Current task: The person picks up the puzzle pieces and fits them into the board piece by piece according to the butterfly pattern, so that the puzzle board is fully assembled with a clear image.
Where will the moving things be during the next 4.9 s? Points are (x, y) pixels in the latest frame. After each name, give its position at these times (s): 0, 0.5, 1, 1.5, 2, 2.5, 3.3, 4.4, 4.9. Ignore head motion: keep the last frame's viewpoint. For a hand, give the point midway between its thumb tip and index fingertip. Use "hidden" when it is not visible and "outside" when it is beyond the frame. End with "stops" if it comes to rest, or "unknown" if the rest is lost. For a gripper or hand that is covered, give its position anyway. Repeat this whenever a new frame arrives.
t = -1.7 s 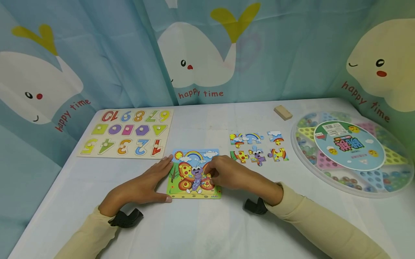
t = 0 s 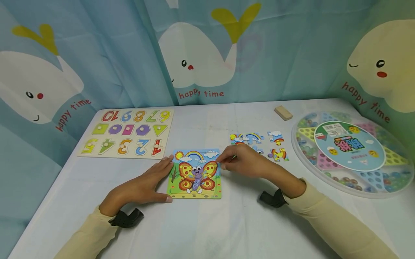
puzzle piece with green tree and wing: (240, 156) (240, 156) (240, 156) (238, 157) (238, 157) (237, 157) (238, 156) (211, 152) (200, 154)
right hand: (228, 166) (237, 159) (245, 152) (247, 152) (245, 154) (244, 155) (244, 154) (218, 149) (206, 151)

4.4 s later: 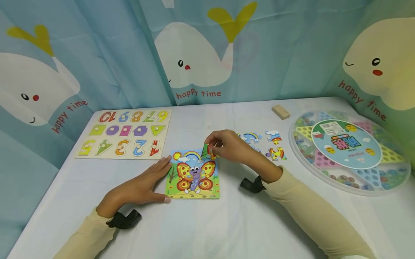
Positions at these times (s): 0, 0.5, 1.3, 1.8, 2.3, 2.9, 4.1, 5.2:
puzzle piece with green tree and wing: (209, 152) (198, 154) (182, 170) stops
right hand: (216, 149) (204, 151) (189, 165) (187, 168) (187, 168) (185, 169) (188, 170) (192, 159)

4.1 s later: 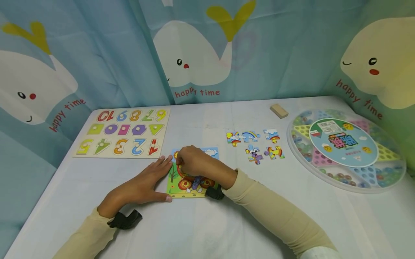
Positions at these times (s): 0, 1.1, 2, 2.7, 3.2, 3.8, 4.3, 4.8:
right hand: (187, 168) (191, 158) (216, 150) (236, 148) (250, 148) (259, 148) (259, 149) (257, 152)

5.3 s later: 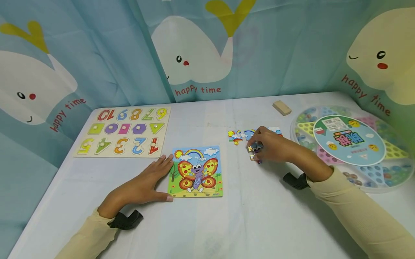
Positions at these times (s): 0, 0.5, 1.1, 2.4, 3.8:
puzzle piece with purple butterfly face: (255, 153) (254, 153) (252, 151) (213, 153) (196, 168)
right hand: (260, 153) (260, 145) (260, 144) (221, 145) (201, 160)

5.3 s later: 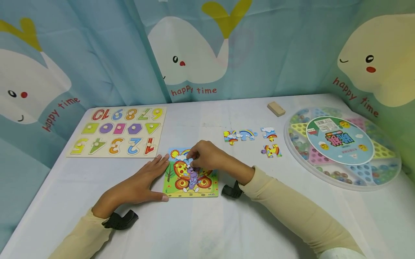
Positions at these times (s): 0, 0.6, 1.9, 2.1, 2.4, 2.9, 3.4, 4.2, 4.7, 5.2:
right hand: (197, 163) (197, 164) (198, 163) (200, 161) (204, 158) (215, 156) (234, 150) (265, 144) (276, 142) (278, 146)

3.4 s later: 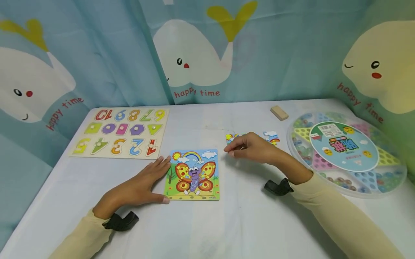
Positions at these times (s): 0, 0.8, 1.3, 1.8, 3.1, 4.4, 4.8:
puzzle piece with yellow spotted wing: (274, 155) (274, 155) (274, 155) (273, 155) (272, 155) (265, 154) (259, 152)
right hand: (236, 153) (267, 148) (278, 146) (281, 150) (280, 156) (275, 152) (268, 149)

